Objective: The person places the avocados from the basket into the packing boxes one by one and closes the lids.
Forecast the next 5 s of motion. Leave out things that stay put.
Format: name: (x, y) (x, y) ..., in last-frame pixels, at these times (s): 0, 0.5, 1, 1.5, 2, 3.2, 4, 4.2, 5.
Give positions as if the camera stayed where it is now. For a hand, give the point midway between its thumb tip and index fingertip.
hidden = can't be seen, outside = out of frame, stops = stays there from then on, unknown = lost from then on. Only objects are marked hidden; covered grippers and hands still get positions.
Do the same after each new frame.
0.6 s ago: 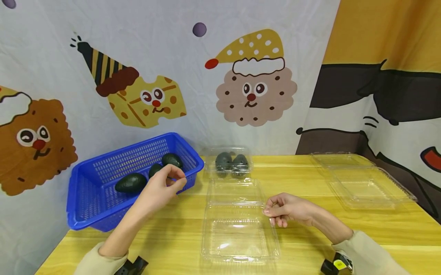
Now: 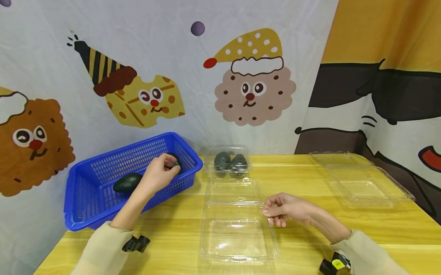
left hand: (178, 165) (180, 165) (182, 171) (181, 173) (178, 173) (181, 161) (179, 158) (178, 157) (185, 156)

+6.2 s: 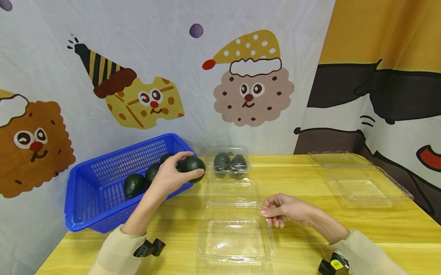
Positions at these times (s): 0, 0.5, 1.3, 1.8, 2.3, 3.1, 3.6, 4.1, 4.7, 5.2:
dark green avocado: (193, 169) (207, 181) (233, 205) (242, 220) (249, 230) (252, 235) (252, 236) (252, 236) (248, 237) (243, 236)
left hand: (199, 163) (216, 176) (243, 204) (254, 221) (260, 231) (264, 237) (262, 240) (256, 234) (248, 230) (244, 227)

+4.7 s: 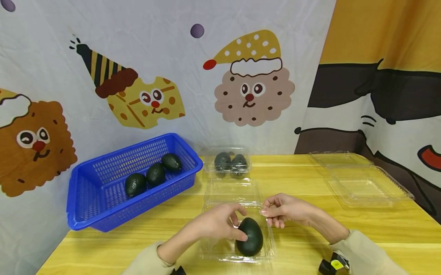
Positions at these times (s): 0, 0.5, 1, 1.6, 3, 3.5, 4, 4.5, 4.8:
left hand: (248, 229) (245, 226) (236, 212) (220, 192) (170, 160) (156, 160) (145, 165) (139, 170) (137, 177)

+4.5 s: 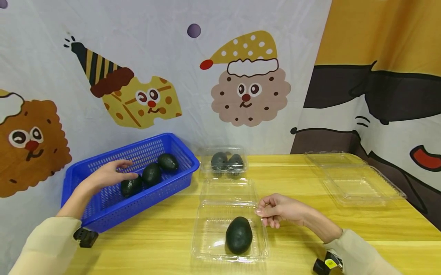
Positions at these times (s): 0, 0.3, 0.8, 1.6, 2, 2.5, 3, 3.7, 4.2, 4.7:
dark green avocado: (132, 186) (132, 186) (133, 187) (133, 188) (137, 188) (137, 184) (139, 179) (145, 171) (148, 168) (156, 168)
left hand: (135, 170) (133, 177) (135, 184) (137, 190) (139, 191) (141, 184) (145, 177) (153, 167) (156, 163) (163, 162)

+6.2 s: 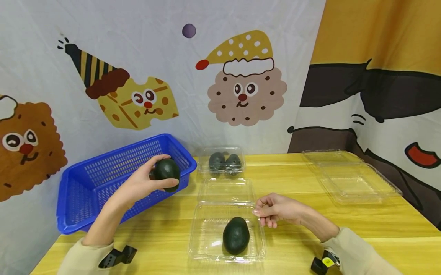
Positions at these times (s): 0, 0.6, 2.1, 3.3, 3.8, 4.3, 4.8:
dark green avocado: (166, 174) (182, 183) (209, 215) (220, 230) stops
left hand: (174, 169) (189, 178) (221, 212) (230, 227) (231, 230) (231, 230) (228, 222)

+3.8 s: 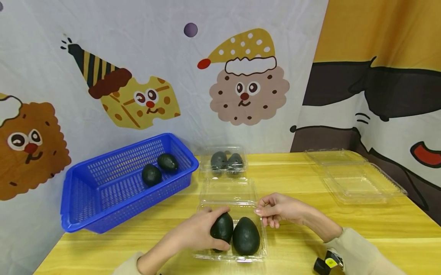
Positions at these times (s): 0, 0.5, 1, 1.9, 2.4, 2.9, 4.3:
left hand: (232, 229) (233, 229) (230, 222) (219, 204) (208, 195) (203, 196) (205, 211)
right hand: (260, 217) (260, 217) (260, 216) (260, 207) (260, 201) (258, 201) (261, 208)

